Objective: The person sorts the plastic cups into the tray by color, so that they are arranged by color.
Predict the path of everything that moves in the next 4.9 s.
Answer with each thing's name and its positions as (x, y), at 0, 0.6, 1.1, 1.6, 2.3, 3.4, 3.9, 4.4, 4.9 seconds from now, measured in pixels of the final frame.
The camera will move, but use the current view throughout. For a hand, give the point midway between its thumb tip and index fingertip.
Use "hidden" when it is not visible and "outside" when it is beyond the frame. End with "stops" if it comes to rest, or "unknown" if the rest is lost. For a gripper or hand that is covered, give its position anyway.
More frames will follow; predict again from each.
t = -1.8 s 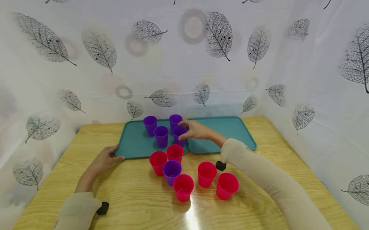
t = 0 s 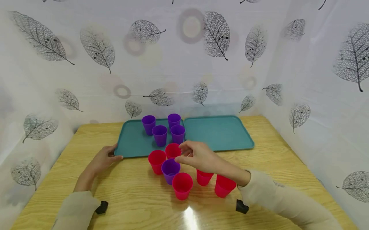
purple plastic cup: (171, 171) (171, 171) (170, 172) (169, 171) (169, 171) (171, 168) (174, 161) (169, 139) (145, 124)
right hand: (177, 155) (173, 162) (170, 168) (169, 170) (168, 169) (169, 165) (171, 157) (165, 132) (141, 116)

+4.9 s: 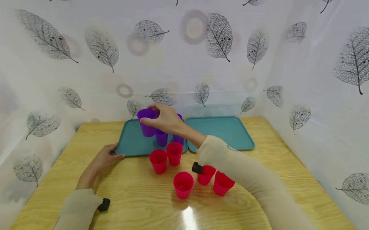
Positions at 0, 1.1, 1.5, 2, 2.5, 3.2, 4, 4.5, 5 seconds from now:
purple plastic cup: (148, 123) (137, 137) (135, 141) stops
right hand: (144, 115) (133, 132) (131, 135) (132, 138) (132, 137) (136, 125) (172, 106) (200, 106) (223, 110)

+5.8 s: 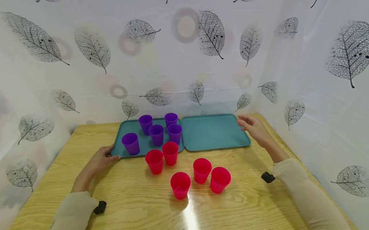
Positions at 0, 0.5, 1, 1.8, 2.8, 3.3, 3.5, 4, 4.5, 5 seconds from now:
left hand: (117, 150) (117, 150) (117, 150) (117, 150) (109, 150) (117, 151) (124, 153) (144, 159) (150, 159) (152, 157)
right hand: (239, 118) (245, 124) (247, 130) (246, 135) (245, 138) stops

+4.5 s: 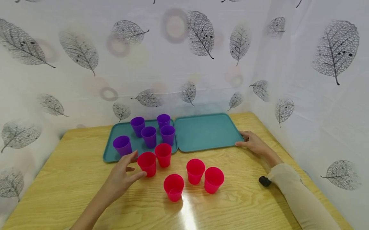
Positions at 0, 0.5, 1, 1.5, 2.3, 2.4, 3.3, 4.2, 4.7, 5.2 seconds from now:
red plastic cup: (147, 164) (148, 164) (148, 165) (138, 162) (154, 120) (159, 118) (186, 111) (188, 124) (189, 124) (191, 123)
left hand: (142, 162) (144, 160) (147, 162) (138, 158) (153, 116) (157, 113) (186, 106) (188, 120) (188, 121) (192, 120)

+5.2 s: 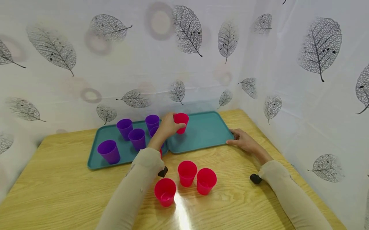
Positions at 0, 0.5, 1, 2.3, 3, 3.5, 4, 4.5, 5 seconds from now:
red plastic cup: (161, 153) (161, 153) (161, 153) (161, 153) (161, 153) (149, 164) (151, 162) stops
left hand: (181, 120) (183, 123) (180, 120) (148, 123) (147, 144) (150, 151) (153, 154) stops

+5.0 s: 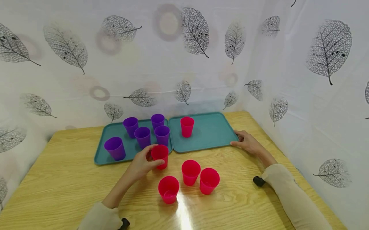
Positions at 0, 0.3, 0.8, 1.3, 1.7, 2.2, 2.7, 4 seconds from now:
red plastic cup: (160, 157) (161, 158) (168, 148) (184, 138) (192, 134) (189, 136) (185, 138) (184, 138)
left hand: (160, 153) (161, 154) (169, 145) (184, 133) (193, 129) (190, 131) (186, 134) (184, 130)

